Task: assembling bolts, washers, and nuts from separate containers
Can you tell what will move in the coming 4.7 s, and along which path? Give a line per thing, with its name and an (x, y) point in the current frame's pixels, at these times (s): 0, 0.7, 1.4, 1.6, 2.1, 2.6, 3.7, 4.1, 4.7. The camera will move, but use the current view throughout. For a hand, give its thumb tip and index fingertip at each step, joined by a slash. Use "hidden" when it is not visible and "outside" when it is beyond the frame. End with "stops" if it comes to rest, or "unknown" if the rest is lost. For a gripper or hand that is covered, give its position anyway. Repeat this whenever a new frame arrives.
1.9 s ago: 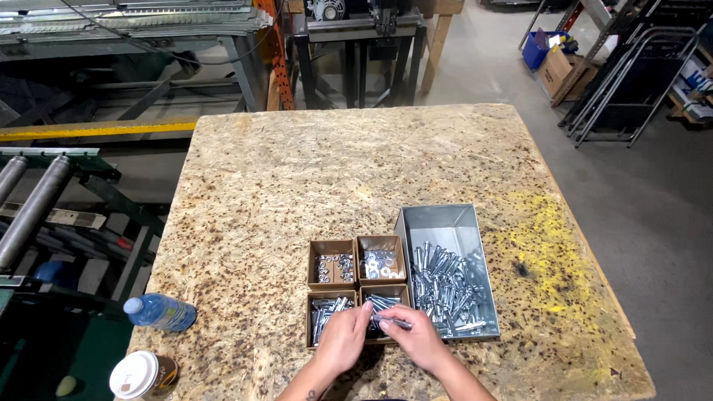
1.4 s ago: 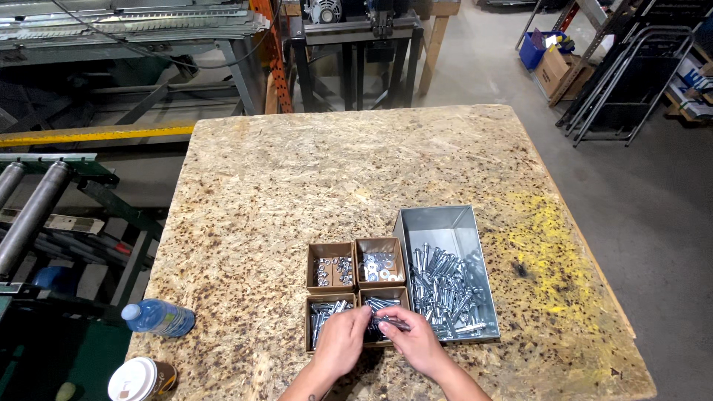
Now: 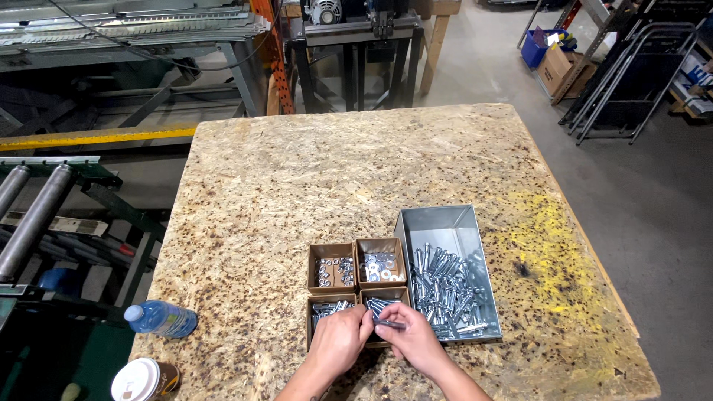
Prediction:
steel anchor bolt: (389, 324) (380, 321) (384, 325) (381, 324) (389, 329) (381, 326) (406, 315) (404, 311) (398, 328)
left hand: (372, 313)/(361, 330) (373, 311)/(362, 337) (372, 310)/(367, 337) (373, 310)/(366, 338) (373, 315)/(366, 341) (374, 314)/(367, 340) (401, 284)/(397, 307) (395, 285)/(393, 315) (399, 307)/(390, 338)
right hand: (377, 330)/(379, 322) (378, 323)/(383, 346) (373, 331)/(367, 331) (382, 325)/(381, 344) (375, 338)/(373, 331) (379, 327)/(378, 347) (391, 315)/(389, 306) (400, 318)/(403, 311) (383, 338)/(393, 310)

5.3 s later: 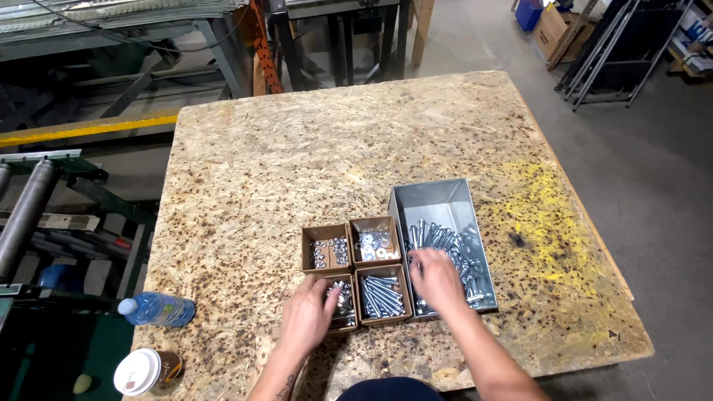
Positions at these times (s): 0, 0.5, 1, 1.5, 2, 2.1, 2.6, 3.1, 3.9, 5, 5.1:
steel anchor bolt: hidden hidden (388, 286) (379, 291) (381, 293) (380, 294) (376, 297) (375, 300) (384, 298) (409, 299) (409, 298)
left hand: (339, 287)/(331, 288) (362, 294)/(356, 296) (372, 283)/(373, 293) (357, 282)/(358, 301) (364, 289)/(359, 298) (364, 284)/(362, 309) (359, 286)/(358, 306) (365, 289)/(360, 308) (326, 247)/(323, 254) (389, 245)/(368, 236) (402, 260)/(392, 283)
right hand: (413, 265)/(408, 254) (419, 257)/(421, 252) (394, 285)/(385, 287) (385, 292)/(374, 290) (385, 295)/(375, 290) (384, 297)/(375, 293) (377, 301)/(370, 296) (374, 306)/(372, 303) (382, 297)/(379, 315) (401, 302)/(398, 301) (400, 299)/(397, 289)

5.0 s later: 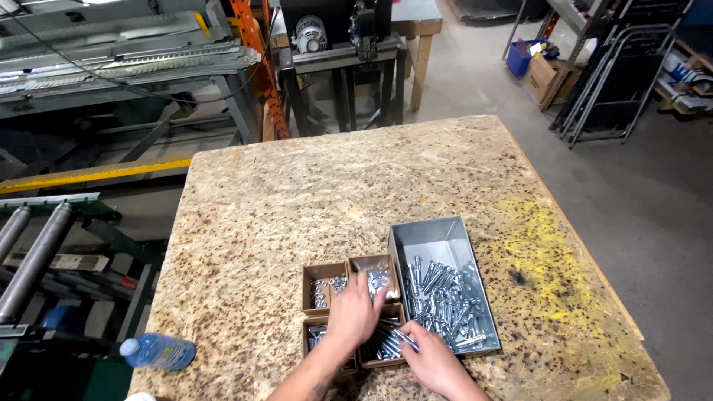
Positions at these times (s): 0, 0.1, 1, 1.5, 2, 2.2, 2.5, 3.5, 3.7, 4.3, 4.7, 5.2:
steel anchor bolt: hidden hidden hidden hidden (423, 272) (414, 291) (379, 329) (373, 338) stops
left hand: (385, 285)/(366, 275) (398, 300)/(389, 323) (336, 334)/(326, 335) (364, 341)/(359, 349) (355, 336)/(353, 343) (352, 322)/(355, 331) (359, 325)/(356, 340) (363, 331)/(359, 349) (364, 329)/(365, 348) stops
right hand: (399, 343)/(396, 342) (397, 340)/(394, 330) (409, 303)/(404, 290) (423, 281)/(420, 285) (426, 277)/(422, 281) (419, 294)/(411, 292) (395, 335)/(385, 332) (374, 342)/(374, 355) (378, 331)/(373, 353) (372, 343)/(371, 344) (374, 339)/(375, 362) (376, 339)/(375, 354)

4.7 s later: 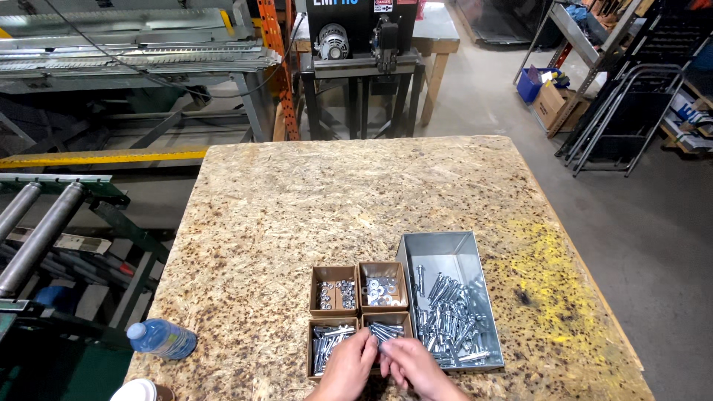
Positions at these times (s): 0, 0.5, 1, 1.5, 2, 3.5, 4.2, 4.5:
steel anchor bolt: (383, 348) (385, 348) (390, 350) (390, 353) (382, 347) (386, 350) (372, 361) (356, 370)
left hand: (376, 338)/(369, 355) (377, 338)/(371, 355) (375, 338)/(371, 356) (374, 339)/(369, 357) (375, 339)/(370, 358) (374, 340)/(368, 356) (363, 347)/(354, 362) (343, 360)/(340, 371)
right hand: (382, 344)/(382, 367) (384, 344)/(382, 360) (379, 354)/(379, 349) (378, 359)/(379, 351) (382, 351)/(379, 357) (377, 353)/(375, 358) (371, 353)/(371, 380) (352, 362)/(354, 389)

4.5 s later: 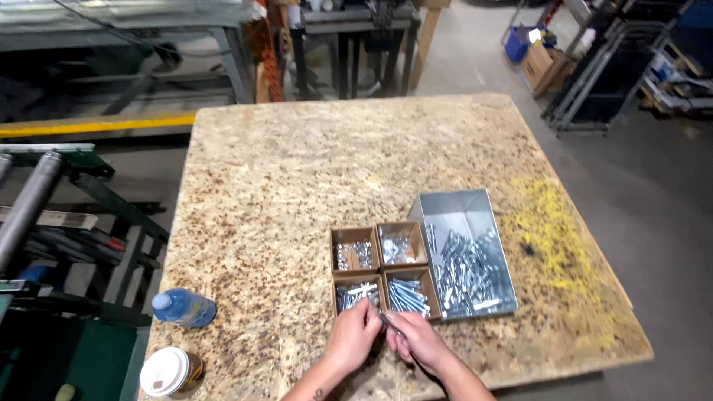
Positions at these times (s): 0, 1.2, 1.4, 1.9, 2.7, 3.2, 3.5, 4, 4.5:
steel anchor bolt: (389, 322) (429, 283) (443, 287) (444, 286) (400, 292) (406, 288) (420, 283) (434, 289) (422, 291)
left hand: (375, 314)/(373, 324) (428, 286)/(420, 290) (436, 282)/(425, 300) (432, 274)/(424, 297) (398, 286)/(387, 313) (398, 279)/(392, 301) (369, 254)/(360, 273) (420, 262)/(411, 282) (419, 287)/(415, 314)
right hand: (384, 315)/(389, 339) (428, 291)/(424, 299) (436, 293)/(435, 298) (431, 291)/(429, 288) (404, 294)/(397, 310) (405, 294)/(399, 286) (416, 288)/(415, 278) (427, 292)/(425, 286) (423, 287)/(414, 293)

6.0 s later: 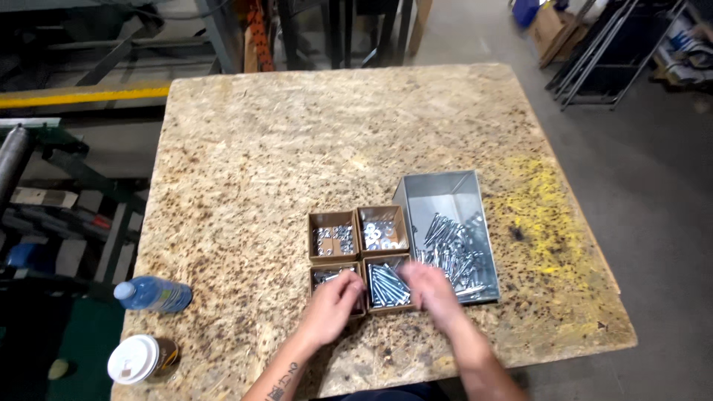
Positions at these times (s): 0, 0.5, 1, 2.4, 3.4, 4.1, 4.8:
steel anchor bolt: (401, 271) (397, 291) (405, 286) (390, 275) (408, 270) hidden hidden
left hand: (359, 286)/(367, 291) (376, 280)/(381, 297) (380, 279)/(386, 292) (374, 262)/(368, 286) (410, 245)/(396, 246) (339, 272)/(329, 277) (351, 277)/(347, 279)
right hand: (402, 267)/(408, 290) (387, 297)/(380, 289) (394, 293)/(386, 283) (390, 279)/(384, 273) (421, 268)/(410, 271) (417, 258)/(413, 252) (418, 222)/(420, 233)

